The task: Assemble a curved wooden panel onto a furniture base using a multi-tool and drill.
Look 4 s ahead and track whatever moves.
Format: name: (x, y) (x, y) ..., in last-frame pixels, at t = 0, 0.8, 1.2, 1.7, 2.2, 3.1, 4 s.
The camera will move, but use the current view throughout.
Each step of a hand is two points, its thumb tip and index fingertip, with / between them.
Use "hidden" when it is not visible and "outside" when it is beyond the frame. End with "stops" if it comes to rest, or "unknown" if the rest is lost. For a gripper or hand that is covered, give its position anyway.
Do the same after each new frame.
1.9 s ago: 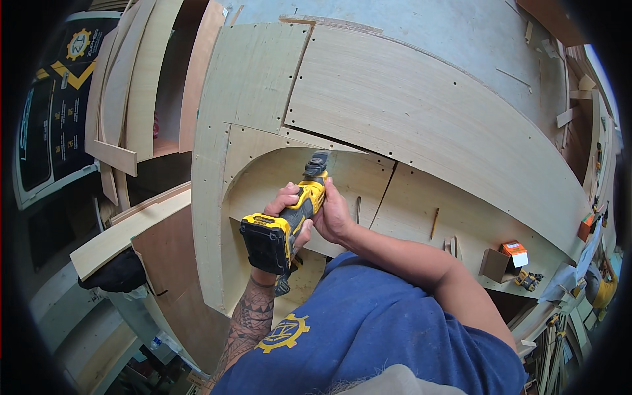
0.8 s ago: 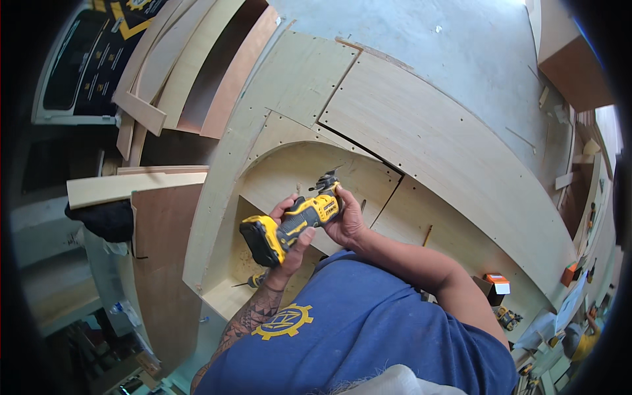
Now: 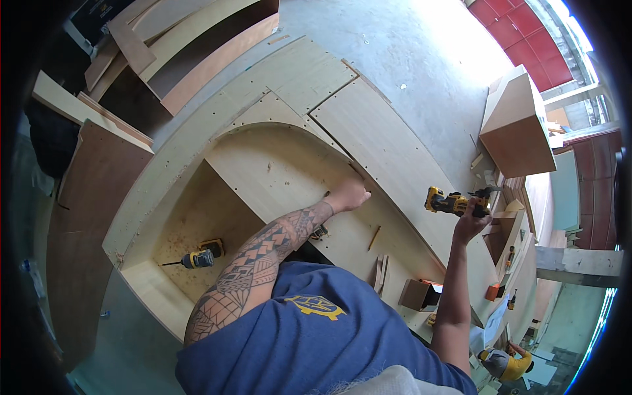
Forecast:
left hand: (358, 185)/(350, 173) (298, 189)/(288, 167) (290, 195)/(283, 171) (295, 204)/(284, 180) (277, 316)/(269, 310) (252, 340)/(250, 340) (267, 324)/(264, 319)
right hand: (473, 191)/(480, 197) (465, 188)/(478, 195) (461, 201)/(477, 209) (392, 261)/(399, 253) (353, 314)/(355, 304) (313, 336)/(317, 329) (332, 340)/(335, 336)

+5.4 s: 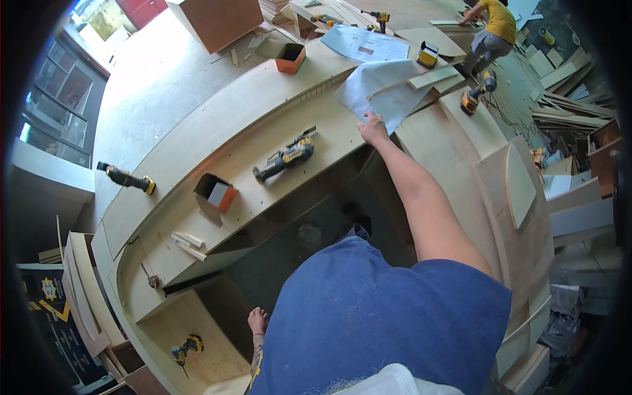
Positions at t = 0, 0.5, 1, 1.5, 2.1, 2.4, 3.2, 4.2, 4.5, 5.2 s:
large printed paper sheet: (380, 93) (380, 93) (380, 93) (387, 95) (376, 93) (375, 94) (379, 96) (378, 87) (378, 48) (351, 35)
long thin wooden stick: (407, 82) (411, 78) (427, 100) stops
left hand: (261, 302)/(262, 301) (321, 244)/(319, 244) (294, 236)/(292, 239) (329, 236)/(324, 241) (328, 234)/(323, 239) (321, 229)/(316, 234) (322, 240)/(317, 244) (318, 209)/(313, 212) (311, 229)/(307, 233) (323, 249)/(319, 251)
right hand: (357, 121)/(365, 111) (386, 101)/(383, 96) (416, 144)/(410, 136) (393, 98)/(398, 106) (384, 91)/(393, 104) (381, 90)/(394, 104) (384, 100)/(410, 108) (385, 111)/(402, 102) (378, 59)/(395, 46) (340, 35)/(350, 22)

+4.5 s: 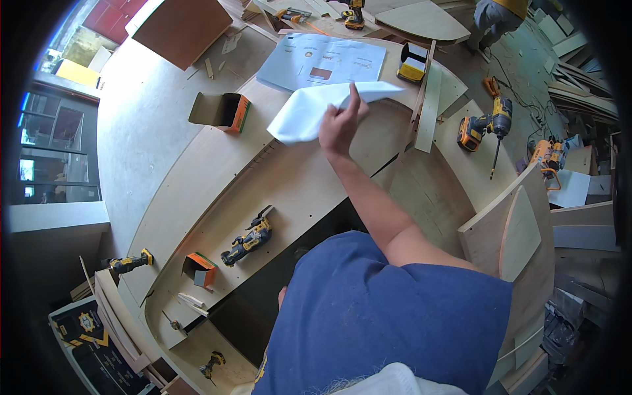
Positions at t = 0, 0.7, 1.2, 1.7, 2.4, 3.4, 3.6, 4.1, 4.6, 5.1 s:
large printed paper sheet: (321, 109) (300, 63) (314, 73) stops
left hand: (292, 282)/(291, 281) (304, 299)/(303, 298) (309, 293)/(306, 292) (302, 309)/(301, 308) (299, 346)/(303, 345) (189, 341)/(186, 344) (178, 332)/(173, 337) (178, 329)/(172, 334) unknown
right hand: (334, 104)/(355, 82) (291, 59)/(301, 37) (310, 116)/(310, 103) (264, 270)/(254, 270) (218, 325)/(214, 325) (164, 278)/(148, 267) (168, 276)/(151, 265) (171, 271)/(156, 263) (174, 270)/(157, 264) unknown

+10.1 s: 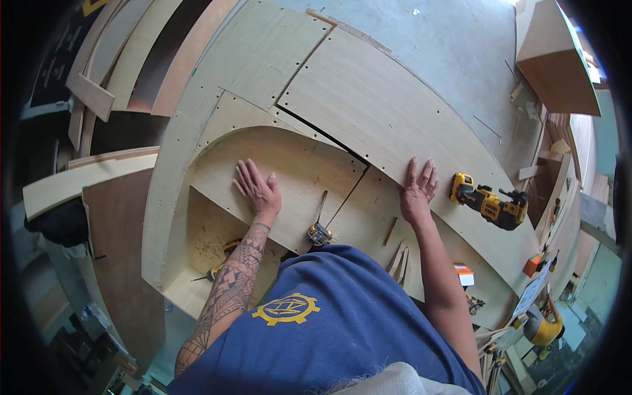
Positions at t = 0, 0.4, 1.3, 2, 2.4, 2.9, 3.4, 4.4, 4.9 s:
right hand: (410, 187)/(414, 156) (408, 188)/(416, 157) (410, 181)/(418, 153) (409, 183)/(419, 154) (408, 184)/(416, 154) (408, 185)/(416, 155) (411, 182)/(414, 152) (348, 286)/(356, 274) (357, 303)/(362, 301)

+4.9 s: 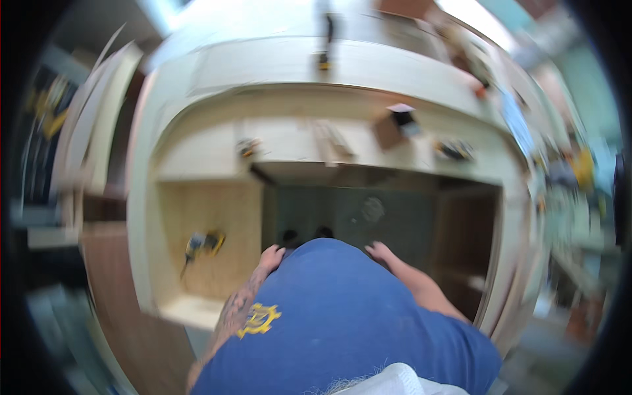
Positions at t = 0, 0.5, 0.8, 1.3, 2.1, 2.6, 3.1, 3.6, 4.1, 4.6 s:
yellow and black cordless drill: (202, 244) (202, 244) (202, 244) (202, 244) (202, 239) (190, 241) (155, 117) (174, 65) (179, 60) (180, 50)
left hand: (285, 246)/(280, 244) (268, 245)/(266, 242) (261, 248)/(257, 244) (257, 248)/(254, 249) (209, 229)/(205, 244) (196, 241)/(195, 246) (174, 141)/(174, 148) (189, 94)/(185, 102) (189, 90)/(185, 96) (187, 81)/(183, 86)
right hand: (362, 245)/(369, 244) (321, 236)/(326, 232) (328, 248)/(334, 244) (328, 221)/(332, 216) (296, 125)/(293, 120) (249, 89)/(241, 75) (235, 99)/(226, 77) (233, 96)/(232, 88) (231, 96)/(231, 90) (232, 96)/(233, 95)

